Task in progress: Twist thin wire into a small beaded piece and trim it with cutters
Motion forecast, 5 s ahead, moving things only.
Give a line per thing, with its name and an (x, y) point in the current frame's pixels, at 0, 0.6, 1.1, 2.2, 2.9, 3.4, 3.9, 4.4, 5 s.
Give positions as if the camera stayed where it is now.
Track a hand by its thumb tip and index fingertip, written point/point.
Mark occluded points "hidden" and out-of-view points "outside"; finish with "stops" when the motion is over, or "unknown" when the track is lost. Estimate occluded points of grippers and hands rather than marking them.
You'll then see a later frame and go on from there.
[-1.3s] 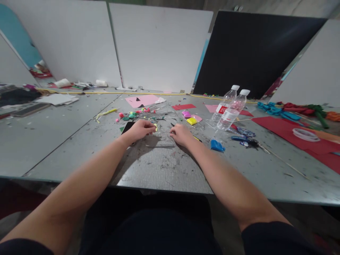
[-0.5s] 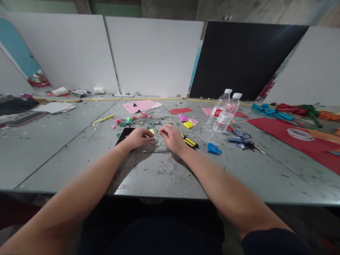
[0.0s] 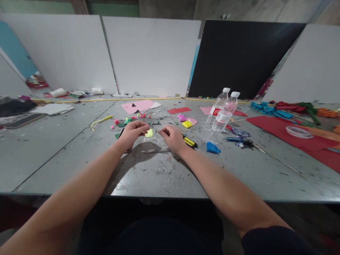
yellow and black needle-nose pliers: (186, 140) (186, 140) (186, 140) (178, 135) (159, 128) (178, 117) (161, 128) (155, 129) (156, 130)
thin metal wire: (153, 129) (154, 133) (156, 136) hidden (142, 118) (139, 119) (141, 120) (142, 121) (143, 123)
left hand: (151, 127)/(150, 128) (155, 133)/(154, 135) (157, 138)/(156, 139) (149, 124)/(144, 126) (144, 117)/(141, 120) (142, 121)/(140, 122) (144, 118)/(142, 120) (149, 121)/(147, 122) (151, 123)/(149, 125)
right hand: (157, 131)/(162, 136) (156, 134)/(158, 139) (157, 137)/(161, 142) (180, 145)/(182, 142) (158, 135)/(159, 138) (175, 123)/(177, 125) (160, 134)/(162, 134) (159, 138)/(160, 137) (159, 137)/(163, 138)

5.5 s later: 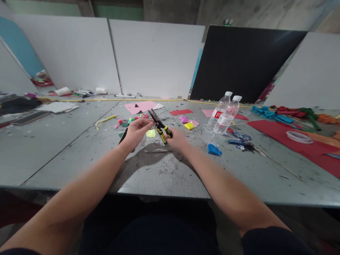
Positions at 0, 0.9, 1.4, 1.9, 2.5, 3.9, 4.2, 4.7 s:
thin metal wire: (148, 123) (150, 124) (153, 130) (153, 131) (149, 131) (146, 132) (146, 132) (148, 132)
left hand: (155, 123)/(153, 125) (156, 125)/(155, 126) (161, 131)/(158, 132) (160, 132)/(158, 132) (159, 132)/(155, 132) (160, 132)/(160, 127) stops
right hand: (165, 136)/(166, 138) (158, 133)/(162, 139) (155, 134)/(158, 141) (155, 143)/(157, 136) (156, 141)/(159, 132) stops

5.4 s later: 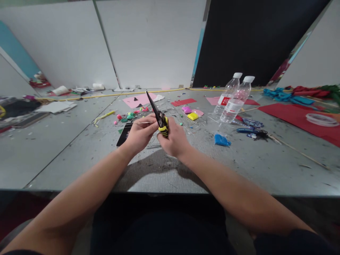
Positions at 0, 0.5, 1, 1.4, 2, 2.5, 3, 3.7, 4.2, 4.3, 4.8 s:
yellow and black needle-nose pliers: (161, 122) (164, 123) (156, 127) (160, 122) (167, 139) (175, 151) (188, 160) (192, 165) (191, 179) (192, 181) (190, 186)
thin metal wire: (147, 123) (145, 116) (135, 112) (133, 111) (141, 124) (151, 133) (155, 148) (147, 180) (149, 192) (153, 199) (148, 202)
left hand: (161, 124)/(159, 123) (154, 113)/(151, 114) (145, 107)/(143, 110) (142, 109)/(141, 109) (158, 122)/(154, 122) (170, 133)/(165, 132) (190, 153)/(184, 146) (192, 168)/(189, 164) (182, 170)/(190, 169) (183, 171)/(194, 171) (184, 173)/(192, 176)
right hand: (159, 133)/(161, 126) (161, 133)/(161, 128) (156, 136)/(157, 133) (155, 135)/(159, 134) (164, 151)/(168, 156) (173, 162)/(174, 168) (174, 163)/(180, 174) (177, 173)/(177, 179) (175, 182)/(178, 196) (175, 185)/(177, 197) (175, 188)/(167, 174)

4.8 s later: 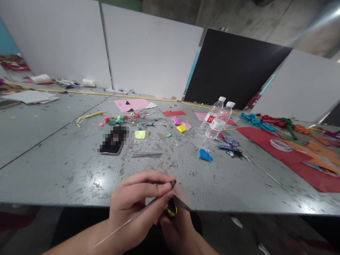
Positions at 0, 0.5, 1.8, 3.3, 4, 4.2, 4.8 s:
yellow and black needle-nose pliers: (173, 203) (174, 209) (169, 207) (169, 209) (163, 209) (162, 209) (163, 205)
thin metal wire: (127, 223) (133, 225) (132, 236) (136, 237) (136, 239) (133, 240) (131, 241)
left hand: (170, 190)/(177, 194) (167, 202)/(180, 207) (161, 216)/(176, 223) (168, 209)/(174, 209) (156, 216)/(177, 223) (151, 215)/(164, 223) (147, 209)/(160, 222)
right hand: (157, 204)/(151, 188) (155, 217)/(150, 188) (160, 210)/(157, 201) (160, 213)/(158, 204) (160, 209)/(155, 204) (160, 210)/(156, 206) (160, 206)/(155, 202)

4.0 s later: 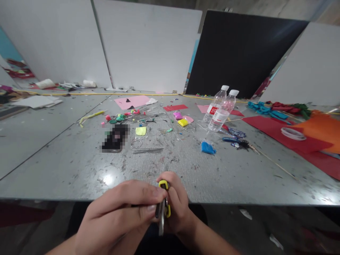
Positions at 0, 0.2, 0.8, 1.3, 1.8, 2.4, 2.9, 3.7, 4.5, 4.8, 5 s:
yellow and black needle-nose pliers: (164, 203) (163, 203) (164, 199) (160, 195) (160, 194) (161, 197) (163, 199) (164, 201) (168, 200) (172, 202) (175, 201)
thin metal wire: (130, 232) (128, 233) (127, 234) (119, 228) (122, 229) (118, 234) (115, 239) (122, 239) (120, 244) (124, 243) (130, 244)
left hand: (151, 210)/(170, 217) (147, 210)/(158, 217) (144, 204)/(155, 216) (140, 202)/(149, 208) (145, 202)/(154, 213) (145, 200)/(151, 214) (145, 203)/(154, 214) (145, 207)/(152, 224) (150, 214)/(156, 226) (156, 216)/(162, 230) (152, 220)/(167, 232)
right hand: (161, 203)/(156, 199) (161, 204)/(156, 201) (161, 200)/(155, 197) (160, 199)/(157, 203) (157, 201)/(152, 185) (156, 205)/(153, 196) (160, 202)/(154, 195) (161, 203)/(157, 203) (164, 203)/(161, 203) (168, 198)/(164, 199) (170, 195)/(166, 196)

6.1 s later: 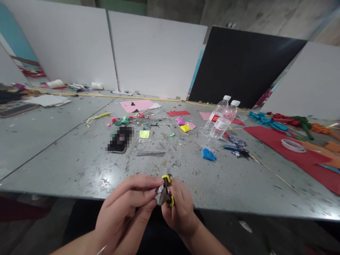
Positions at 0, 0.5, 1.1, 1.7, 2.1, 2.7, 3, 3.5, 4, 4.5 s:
thin metal wire: (122, 230) (113, 238) (120, 234) (110, 237) (111, 238) (111, 238) (112, 239) (112, 238) (113, 237) (127, 239)
left hand: (147, 198)/(158, 204) (151, 196)/(162, 202) (153, 199)/(162, 203) (153, 197)/(163, 200) (153, 202)/(163, 204) (152, 201)/(162, 207) (152, 201)/(165, 205) (152, 201)/(165, 204) (151, 200)/(164, 203) (151, 205)/(163, 206)
right hand: (168, 193)/(162, 190) (165, 190)/(161, 175) (163, 196)/(161, 195) (160, 200)/(158, 190) (160, 201)/(159, 191) (160, 200)/(160, 191) (160, 199)/(160, 193) stops

